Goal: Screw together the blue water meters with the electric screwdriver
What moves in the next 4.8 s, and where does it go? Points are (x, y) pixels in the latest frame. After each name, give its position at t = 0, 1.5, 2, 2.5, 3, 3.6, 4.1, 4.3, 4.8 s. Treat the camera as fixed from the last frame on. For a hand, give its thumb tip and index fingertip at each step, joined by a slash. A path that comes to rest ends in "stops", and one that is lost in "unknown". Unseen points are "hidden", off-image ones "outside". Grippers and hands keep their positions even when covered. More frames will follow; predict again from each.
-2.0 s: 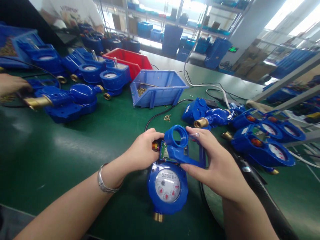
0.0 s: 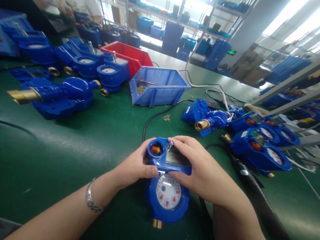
blue water meter: (167, 183) (168, 184) (170, 186) (168, 177) (163, 172) (159, 172) (150, 161) (149, 160) (146, 150)
left hand: (160, 171)/(163, 141) (169, 161)/(164, 143) (174, 171)/(173, 146) (144, 174)/(159, 172) (156, 165)/(164, 170) (158, 171)/(163, 166) (149, 159)/(156, 160) (144, 154)/(150, 155) (141, 149)/(143, 148)
right hand: (173, 168)/(165, 142) (183, 140)/(174, 148) (192, 143)/(179, 145) (187, 195)/(183, 173) (174, 198)/(170, 192) (164, 182)/(162, 180) (148, 168)/(145, 165) (167, 139)/(155, 128) (165, 119)/(169, 116)

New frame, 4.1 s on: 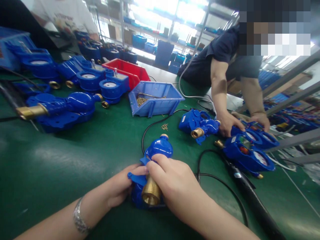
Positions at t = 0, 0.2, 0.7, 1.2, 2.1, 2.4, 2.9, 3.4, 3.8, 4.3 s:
blue water meter: (154, 170) (152, 169) (149, 159) (150, 160) (152, 159) (153, 158) (153, 159) (153, 158) stops
small brass screws: hidden hidden hidden (170, 136) (171, 147) (170, 148) (169, 151) (164, 154) (168, 153) (171, 171)
left hand: (153, 168)/(158, 168) (148, 163)/(153, 164) (145, 158)/(146, 157) (147, 159)/(147, 159) unknown
right hand: (153, 176)/(150, 174) (168, 148)/(157, 138) (163, 128)/(166, 125) (169, 130)/(169, 131) (173, 147)/(172, 145) (171, 149)/(170, 143) (168, 153)/(171, 149) (163, 158)/(166, 152) (169, 155)/(170, 150) (173, 170)/(170, 174)

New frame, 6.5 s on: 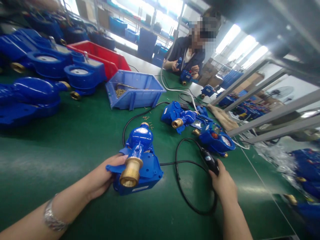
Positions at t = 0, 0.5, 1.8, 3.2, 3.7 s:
blue water meter: (138, 160) (137, 159) (140, 146) (137, 160) (133, 160)
black electric screwdriver: (213, 165) hidden (189, 118) (205, 155) (203, 156)
left hand: (134, 163)/(137, 159) (135, 158)/(143, 159) (137, 160)/(143, 155) (138, 165)/(138, 159) (138, 165)/(138, 158)

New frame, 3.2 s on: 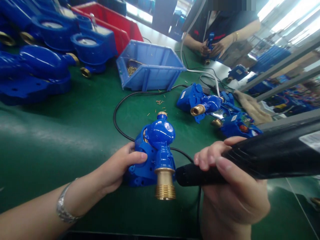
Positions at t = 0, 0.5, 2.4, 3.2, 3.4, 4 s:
blue water meter: (155, 155) (150, 154) (130, 161) (119, 145) (125, 154) (135, 161)
black electric screwdriver: (255, 159) (251, 158) hidden (206, 132) (213, 129) hidden
left hand: (151, 154)/(151, 147) (151, 155)/(151, 145) (150, 156)/(154, 146) (149, 158)/(158, 146) (148, 148)/(151, 152) (153, 112)/(151, 109)

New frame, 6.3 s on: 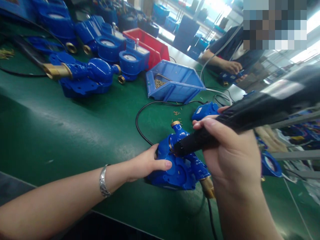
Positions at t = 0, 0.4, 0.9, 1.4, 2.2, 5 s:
blue water meter: (175, 162) (174, 160) (176, 161) (196, 175) (251, 208) (199, 194)
black electric screwdriver: (245, 115) (234, 124) (238, 125) hidden (235, 178) (244, 193)
left hand: (175, 164)/(174, 146) (176, 165)/(169, 145) (176, 165)/(169, 147) (175, 165)/(169, 149) (204, 167)/(205, 150) (152, 153)/(150, 151)
right hand: (206, 119)/(226, 111) (199, 127)/(217, 120) (197, 126)/(216, 119) outside (233, 182)/(236, 174) (179, 182)/(182, 138)

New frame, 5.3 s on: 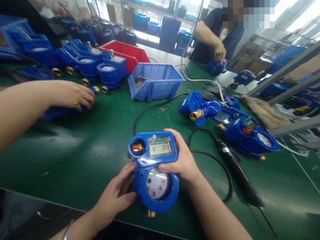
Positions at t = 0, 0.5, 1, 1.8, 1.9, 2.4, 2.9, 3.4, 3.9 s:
blue water meter: (155, 173) (154, 170) (154, 169) (156, 170) (156, 170) (157, 167) (170, 164) (176, 163) (171, 164)
blue display cover: (153, 148) (152, 140) (153, 139) (155, 141) (156, 141) (155, 139) (178, 136) (201, 139) (197, 146)
left hand: (139, 191)/(142, 167) (143, 207)/(159, 164) (144, 205)/(161, 172) (153, 204)/(154, 166) (150, 200)/(154, 166) (147, 190)/(147, 164) (155, 162)/(150, 152) (167, 149)/(166, 147) (167, 152)/(161, 148)
right hand: (157, 169)/(165, 130) (172, 150)/(171, 131) (139, 199)/(154, 169) (141, 192)/(157, 167) (140, 194)/(157, 167) (148, 197)/(157, 167) (182, 158)/(187, 141) (196, 163)/(184, 146) (187, 163)/(176, 152)

